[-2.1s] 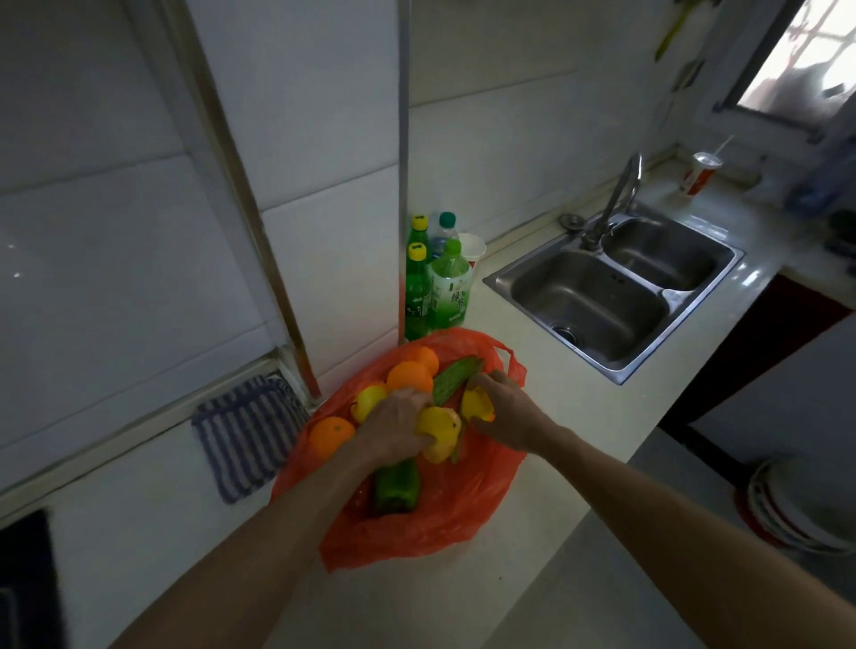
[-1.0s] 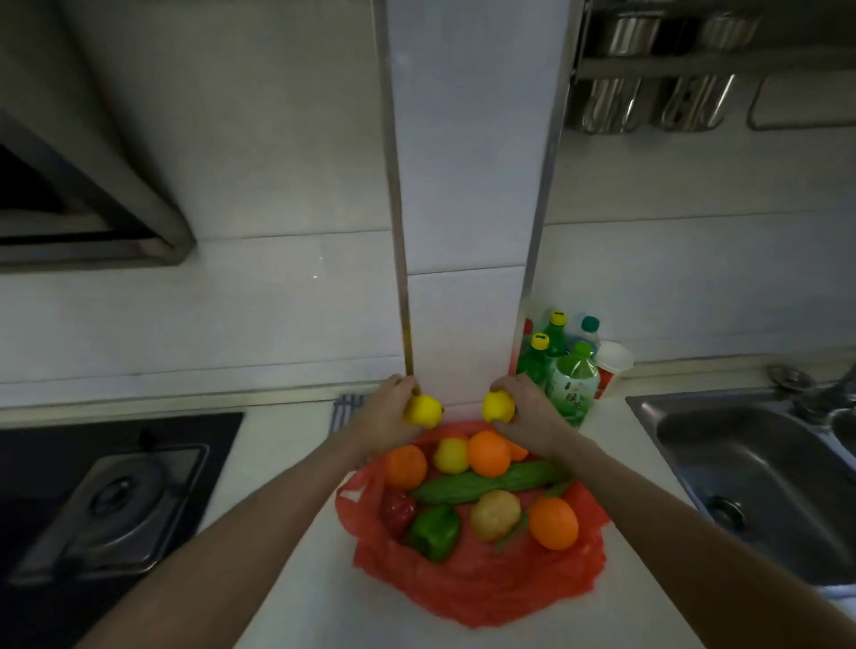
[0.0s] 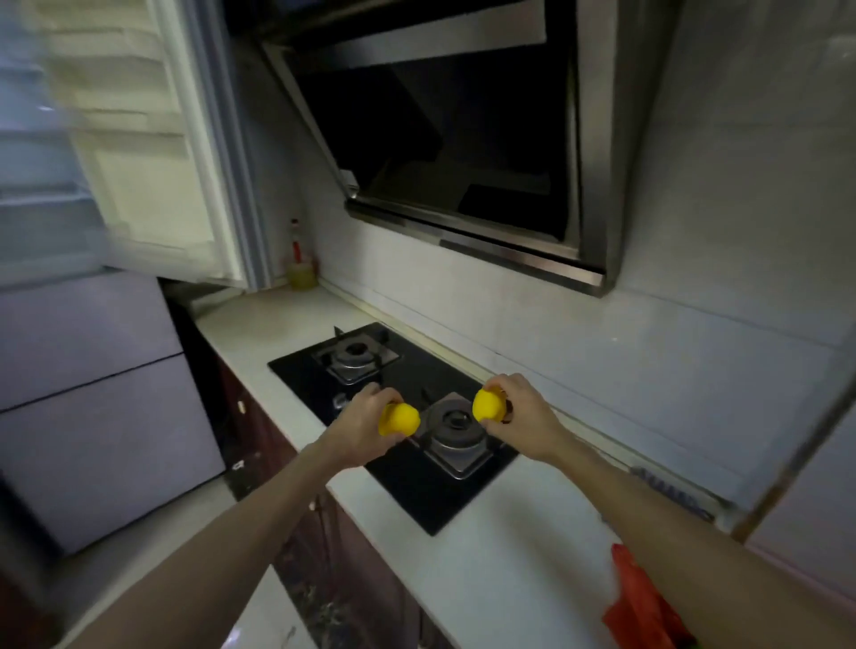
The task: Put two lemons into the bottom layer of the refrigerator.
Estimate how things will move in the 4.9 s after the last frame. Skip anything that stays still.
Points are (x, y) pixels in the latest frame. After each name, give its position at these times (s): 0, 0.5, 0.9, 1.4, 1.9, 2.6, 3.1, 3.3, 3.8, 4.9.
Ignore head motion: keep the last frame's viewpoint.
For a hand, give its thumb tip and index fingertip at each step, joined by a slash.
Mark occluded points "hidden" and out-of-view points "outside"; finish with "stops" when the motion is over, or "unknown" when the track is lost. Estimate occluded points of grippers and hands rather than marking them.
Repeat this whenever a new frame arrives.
yellow lemon: (401, 420) (217, 406) (62, 418) outside outside outside outside outside outside outside
yellow lemon: (490, 405) (311, 382) (164, 381) (54, 358) (51, 296) (32, 266) (3, 240) (3, 237) (3, 221) outside
left hand: (405, 438)/(401, 404) (221, 422)/(217, 385) (65, 433)/(53, 395) outside outside outside outside outside outside outside
right hand: (483, 424)/(482, 391) (305, 402)/(302, 368) (161, 400)/(154, 368) (59, 377)/(46, 351) (52, 312)/(41, 290) (36, 282)/(21, 261) (8, 256)/outside (8, 252)/outside (4, 235)/outside outside

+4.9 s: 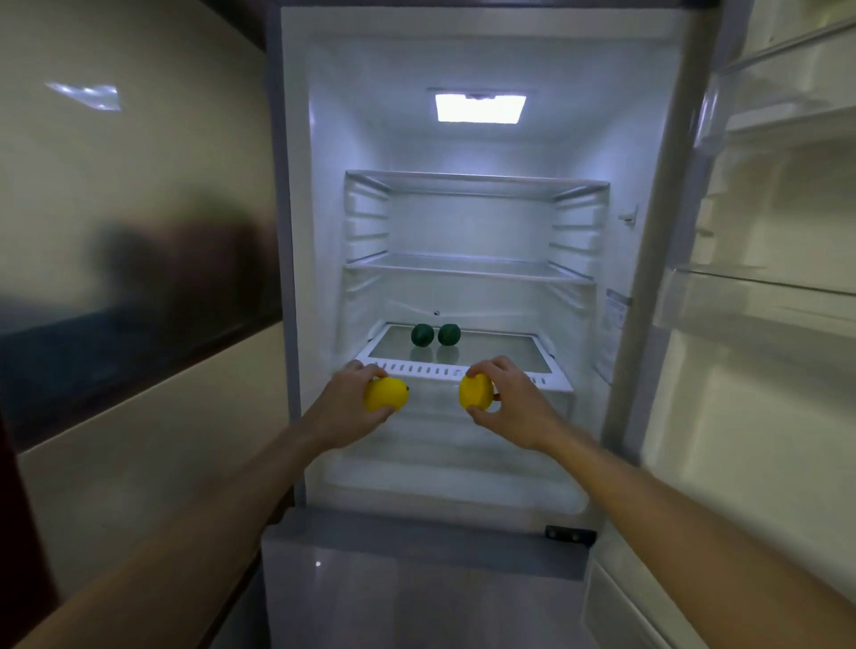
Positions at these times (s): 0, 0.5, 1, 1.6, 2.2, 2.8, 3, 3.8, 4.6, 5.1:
yellow lemon: (388, 393) (409, 344) (426, 331) (424, 330) (422, 332) (415, 337) stops
yellow lemon: (476, 391) (461, 349) (459, 337) (453, 335) stops
left hand: (396, 406)/(388, 372) (413, 356)/(409, 331) (427, 340)/(424, 325) (425, 337)/(424, 320) (418, 340)/(415, 320) (412, 365)/(407, 334) (409, 390)/(404, 362) (341, 467)/(348, 411) outside/(448, 589) outside
right hand: (465, 410)/(466, 374) (453, 364)/(454, 335) (454, 348)/(454, 328) (447, 344)/(449, 324) (452, 343)/(453, 317) (461, 369)/(465, 334) (459, 395)/(467, 358) (412, 468)/(427, 412) outside unknown

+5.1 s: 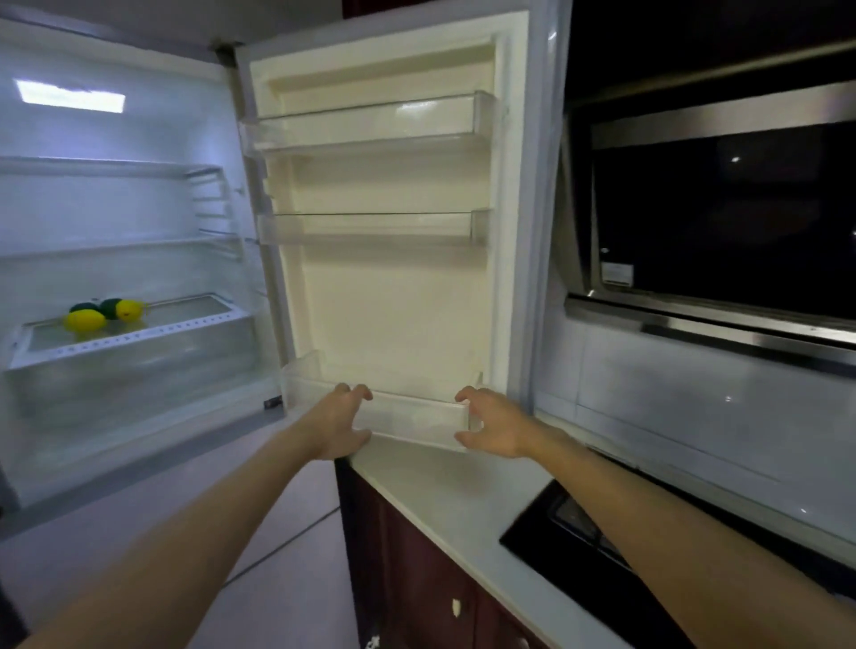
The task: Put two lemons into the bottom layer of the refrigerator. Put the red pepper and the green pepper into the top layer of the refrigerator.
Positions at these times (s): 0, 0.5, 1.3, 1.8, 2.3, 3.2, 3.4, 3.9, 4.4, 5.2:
left hand: (371, 429)/(370, 392) (515, 469)/(506, 426) outside outside unknown
right hand: (454, 436)/(455, 397) (647, 487)/(641, 441) outside unknown

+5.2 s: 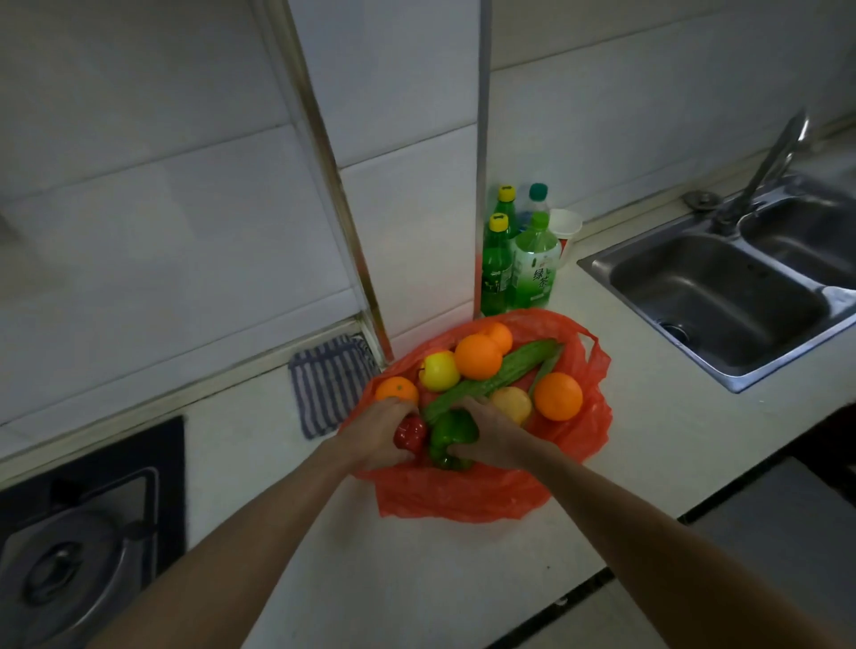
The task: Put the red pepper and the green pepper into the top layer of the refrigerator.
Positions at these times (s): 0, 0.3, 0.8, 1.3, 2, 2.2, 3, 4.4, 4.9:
red bell pepper: (411, 434) (409, 411) (260, 418) outside outside hidden hidden hidden hidden
green bell pepper: (452, 438) (458, 415) (376, 403) (94, 534) outside outside hidden hidden hidden
left hand: (417, 453)/(419, 412) (416, 433)/(416, 387) (275, 450)/(269, 383) outside outside unknown
right hand: (447, 449)/(451, 403) (452, 427)/(459, 375) (370, 423)/(372, 361) (77, 566)/(81, 470) outside outside unknown

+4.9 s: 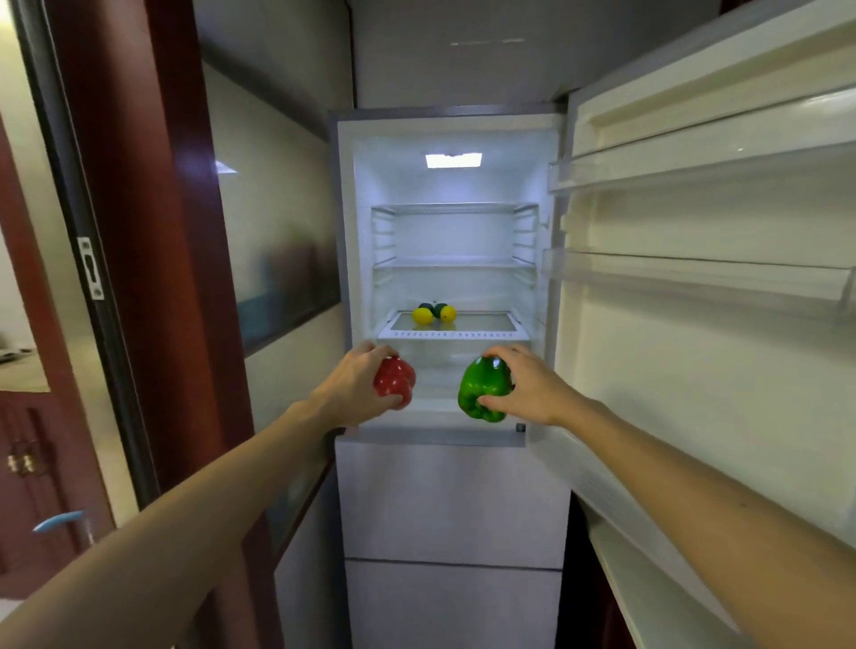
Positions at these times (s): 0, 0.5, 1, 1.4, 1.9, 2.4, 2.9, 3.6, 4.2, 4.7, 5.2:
red bell pepper: (393, 381) (395, 344) (401, 297) (401, 258) (407, 217) (409, 193) (413, 188) (413, 192) stops
green bell pepper: (484, 388) (488, 352) (480, 300) (451, 259) (448, 223) (443, 197) stops
left hand: (405, 402)/(398, 355) (403, 359)/(397, 318) (410, 311)/(404, 273) (407, 271)/(403, 239) (411, 230)/(406, 198) (416, 204)/(406, 176) (421, 199)/(410, 172) (417, 203)/(408, 184) (416, 201)/(405, 179) (417, 198)/(400, 174) (410, 200)/(395, 177)
right hand: (478, 401)/(481, 356) (482, 365)/(483, 326) (477, 312)/(477, 279) (452, 268)/(453, 238) (450, 228)/(453, 201) (443, 199)/(448, 179) (436, 188)/(442, 170) (437, 186)/(445, 181) (437, 188)/(446, 184) (438, 189)/(448, 177) (449, 191)/(461, 174)

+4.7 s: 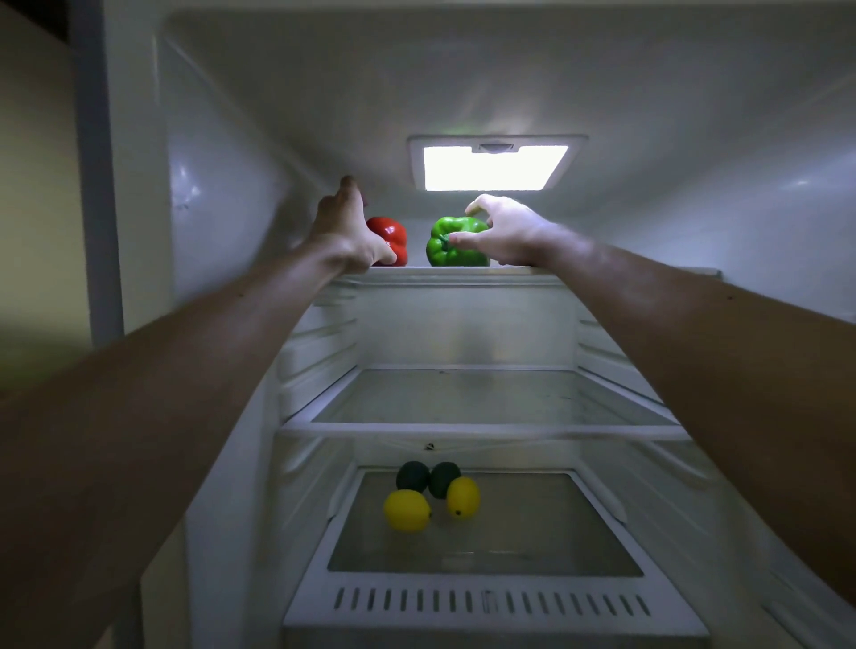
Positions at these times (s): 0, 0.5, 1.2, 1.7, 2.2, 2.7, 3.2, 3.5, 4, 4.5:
left hand: (399, 254)/(361, 201) (381, 257)/(346, 202) (334, 383)/(332, 280) outside/(271, 446) unknown
right hand: (447, 234)/(468, 213) (478, 237)/(501, 203) (512, 368)/(534, 284) (634, 620)/(615, 400) unknown

